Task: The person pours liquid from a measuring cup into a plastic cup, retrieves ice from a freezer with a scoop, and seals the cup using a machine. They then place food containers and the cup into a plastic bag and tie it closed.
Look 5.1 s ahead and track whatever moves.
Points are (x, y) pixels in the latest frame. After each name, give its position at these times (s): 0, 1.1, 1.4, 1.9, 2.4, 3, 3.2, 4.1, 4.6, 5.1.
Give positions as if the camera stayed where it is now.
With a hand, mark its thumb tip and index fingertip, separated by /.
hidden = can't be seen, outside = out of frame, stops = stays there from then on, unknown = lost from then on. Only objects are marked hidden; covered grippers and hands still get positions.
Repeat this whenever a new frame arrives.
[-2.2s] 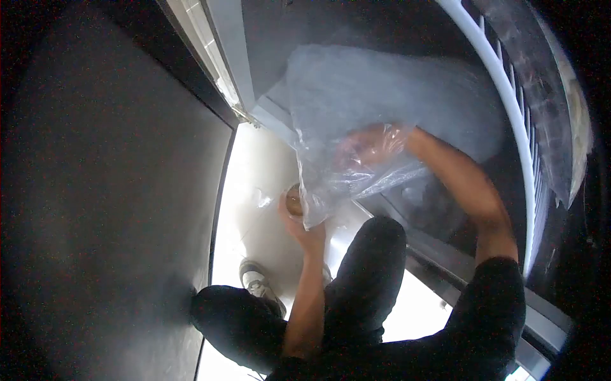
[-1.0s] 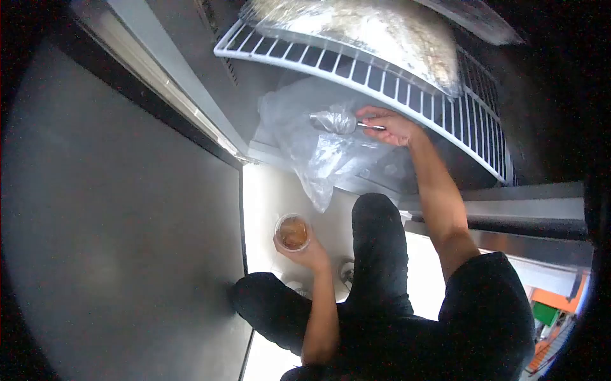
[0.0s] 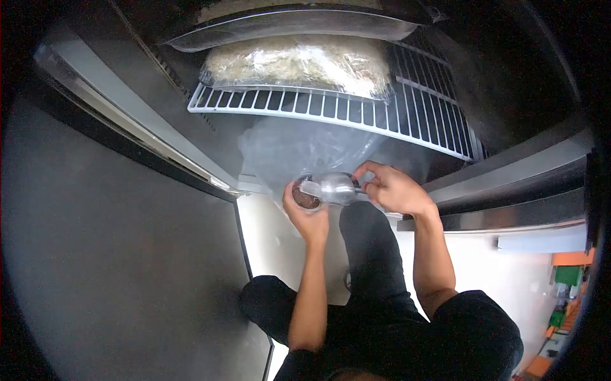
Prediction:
stainless steel freezer door: (129, 248) (129, 248) outside outside hidden hidden hidden hidden hidden hidden

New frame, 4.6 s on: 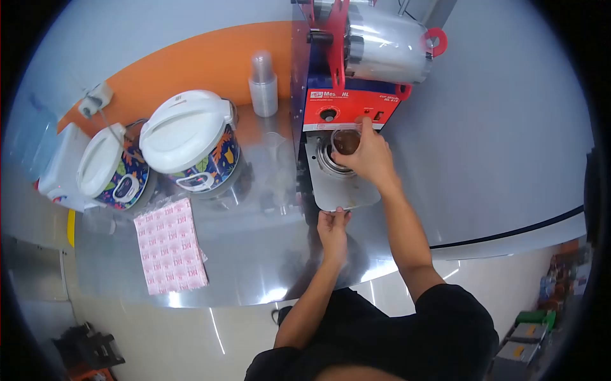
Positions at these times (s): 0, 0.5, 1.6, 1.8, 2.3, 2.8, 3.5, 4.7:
clear plastic cup of brown drink: (345, 144) (356, 154) hidden hidden hidden hidden hidden hidden
sliding metal tray of cup sealer: (342, 179) (367, 175) (336, 131) (343, 139) (358, 134) hidden hidden (346, 139)
chrome lever of cup sealer: (394, 2) (394, 2) (394, 2) (394, 2) (404, 9) (402, 126) (385, 120) hidden
left hand: (340, 206)/(337, 202) (308, 97)/(286, 35) (387, 80)/(402, 27) (404, 90)/(437, 36) (287, 45)/(272, 36) (301, 55)/(277, 42) (309, 47)/(283, 33) (375, 66)/(375, 42)
right hand: (339, 151)/(361, 119) (345, 165)/(375, 144) (335, 141)/(329, 147) (342, 151)/(342, 156) outside (465, 157)/(447, 158) (458, 154)/(441, 149) (344, 141)/(344, 145)

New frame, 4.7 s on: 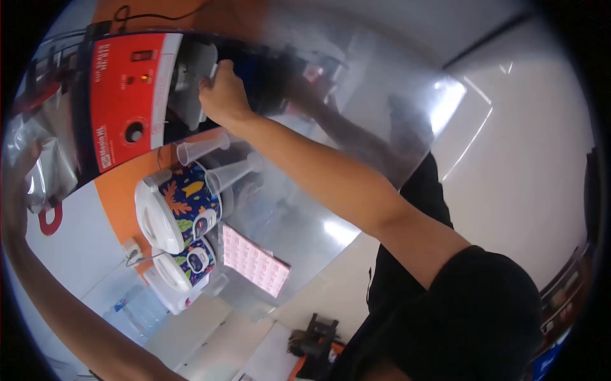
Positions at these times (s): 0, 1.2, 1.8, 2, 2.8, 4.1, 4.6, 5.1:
clear plastic cup of brown drink: hidden (188, 101) (168, 112) (175, 173) (461, 368) outside outside hidden
sliding metal tray of cup sealer: (196, 84) (217, 111) (215, 118) (215, 118) hidden hidden hidden hidden
left hand: (40, 149)/(34, 117) (243, 174)/(249, 152) (212, 140)/(219, 114) (259, 178)/(270, 140) (452, 368)/(466, 361) outside outside outside
right hand: (200, 84)/(215, 75) (249, 106)/(256, 72) (179, 136)/(163, 80) (191, 205)/(155, 130) (456, 372)/(461, 375) outside outside outside

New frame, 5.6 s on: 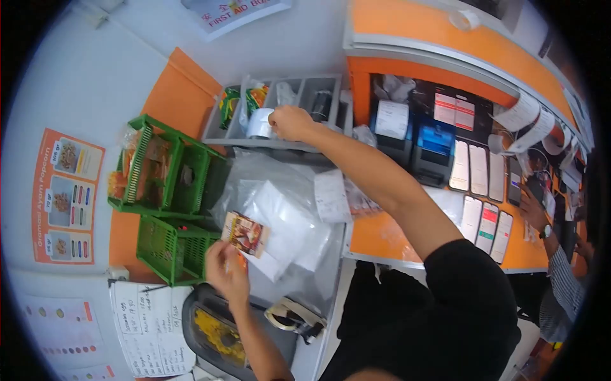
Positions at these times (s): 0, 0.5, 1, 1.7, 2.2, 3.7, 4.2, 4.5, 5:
small clear plastic bag: (260, 124) (254, 127) (256, 120) (244, 98) (277, 124) outside (375, 351) (380, 342) (366, 361)
left hand: (229, 249)/(225, 244) (252, 134)/(248, 128) (253, 124)/(249, 119) (251, 118)/(248, 117) (237, 155)/(239, 152) (364, 374)/(366, 374) (374, 356)/(373, 356) (379, 354)/(379, 353) (361, 364)/(365, 363)
right hand: (277, 127)/(275, 127) (262, 123)/(252, 120) (262, 115)/(259, 111) (243, 80)/(245, 79) (313, 60)/(317, 56) (373, 377)/(372, 374) (384, 348)/(386, 343) (385, 335)/(391, 330) (373, 363)/(374, 359)

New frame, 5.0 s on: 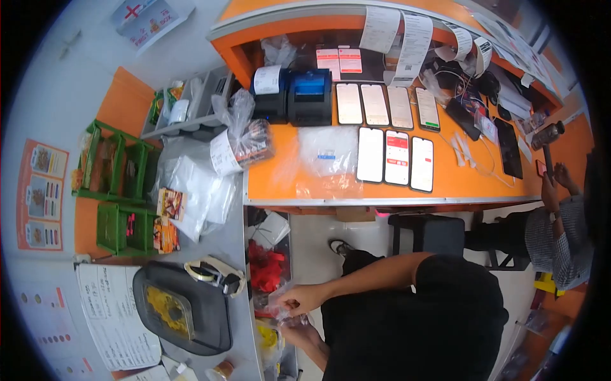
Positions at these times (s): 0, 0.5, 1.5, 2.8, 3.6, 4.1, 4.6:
small clear plastic bag: (285, 312) (272, 348) (269, 371) outside outside (243, 376) (253, 380)
left hand: (284, 318)/(288, 317) (275, 358)/(282, 370) (263, 380)/(279, 379) outside outside/(236, 380) outside/(239, 378) outside
right hand: (290, 313)/(289, 307) (279, 349)/(273, 346) (268, 365)/(267, 360) outside (240, 373)/(236, 369) (249, 376)/(240, 372) outside

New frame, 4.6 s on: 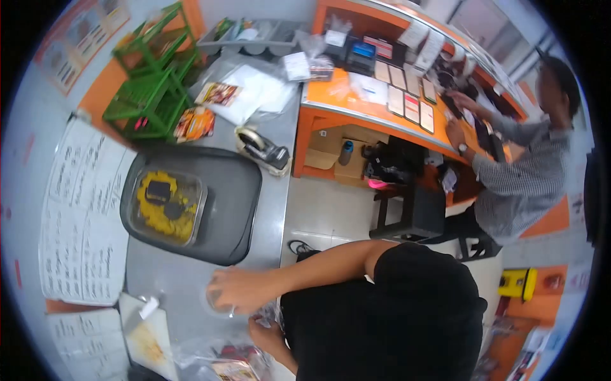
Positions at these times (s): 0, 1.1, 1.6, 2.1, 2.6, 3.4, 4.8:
clear plastic cup of brown drink: (221, 296) (243, 311) (239, 312) (233, 323) (240, 313) (229, 318) (271, 230)
small clear plastic bag: (265, 314) (247, 314) (242, 319) (237, 320) (241, 314) (232, 316) (285, 205)
left hand: (268, 321)/(258, 316) (246, 321)/(234, 322) (224, 335)/(219, 332) (234, 314)/(225, 313) (255, 297)/(223, 302) (243, 307)/(215, 309) (278, 184)/(263, 189)
right hand: (245, 309)/(231, 304) (242, 299)/(232, 290) (234, 289)/(234, 285) (244, 314)/(227, 304) (235, 305)/(230, 302) (261, 315)/(230, 306) (273, 189)/(264, 193)

